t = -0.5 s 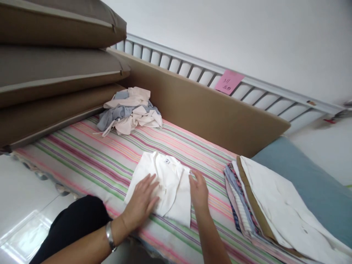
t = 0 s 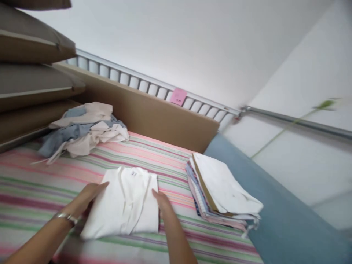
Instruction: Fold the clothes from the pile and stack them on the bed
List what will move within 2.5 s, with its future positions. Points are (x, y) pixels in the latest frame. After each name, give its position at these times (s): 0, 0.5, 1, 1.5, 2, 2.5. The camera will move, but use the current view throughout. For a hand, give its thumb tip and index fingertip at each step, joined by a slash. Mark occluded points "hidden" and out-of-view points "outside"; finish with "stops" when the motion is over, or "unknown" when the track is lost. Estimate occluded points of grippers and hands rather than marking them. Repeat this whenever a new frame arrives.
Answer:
white V-neck blouse: (127, 202) (140, 209) (217, 210) (226, 180) (220, 184) (235, 188)
right hand: (151, 190)/(150, 192) (164, 201)/(162, 196) (253, 208)/(240, 199) (241, 193)/(238, 191) (230, 191)/(227, 189) (269, 204)/(268, 201)

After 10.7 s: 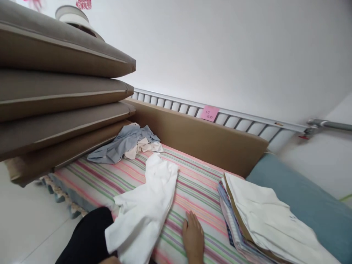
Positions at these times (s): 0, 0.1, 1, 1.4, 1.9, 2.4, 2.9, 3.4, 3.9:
white short-sleeved collared shirt: hidden (145, 209) (150, 235) (167, 233) (168, 234) (167, 218) (167, 216) (138, 197) (128, 152)
right hand: (185, 221)/(187, 213) (186, 224)/(187, 215) (158, 225)/(163, 213) (206, 244)/(196, 240) (214, 234)/(217, 233) (192, 200)/(194, 195) (196, 203)/(197, 204) (170, 172)/(173, 175) (170, 150)/(172, 152)

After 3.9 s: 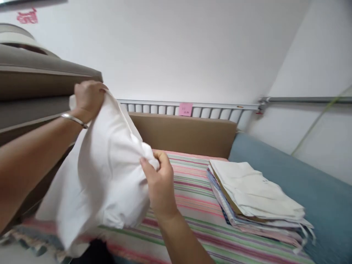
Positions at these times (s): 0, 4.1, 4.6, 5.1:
white short-sleeved collared shirt: (105, 172) (145, 206) (145, 208) (152, 214)
left hand: (105, 89)/(107, 90) (95, 210)/(92, 214) (86, 212)/(84, 215) (138, 215)/(139, 205)
right hand: (144, 159)/(147, 161) (198, 228)/(197, 228) (193, 250)/(194, 243) unknown

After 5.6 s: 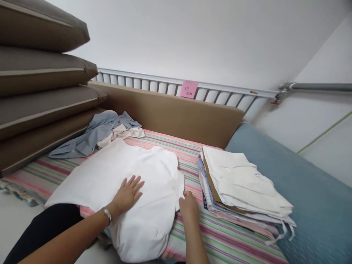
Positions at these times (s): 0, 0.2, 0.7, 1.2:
white short-sleeved collared shirt: (132, 187) (130, 187) (116, 182) (120, 184)
left hand: (140, 193)/(144, 183) (142, 191)/(146, 181) (153, 198)/(159, 191) (156, 197)/(159, 186)
right hand: (181, 199)/(182, 194) (179, 197)/(181, 196) (150, 192)/(146, 192) (164, 195)/(159, 186)

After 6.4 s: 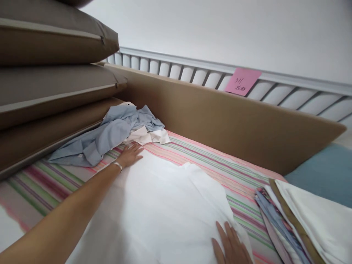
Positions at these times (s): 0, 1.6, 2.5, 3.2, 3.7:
white short-sleeved collared shirt: (162, 216) (155, 238) (163, 259) (171, 213) (169, 206)
left hand: (142, 156)/(144, 149) (47, 243)/(43, 242) (37, 222)/(39, 212) (109, 174)/(107, 167) (111, 201)/(110, 184)

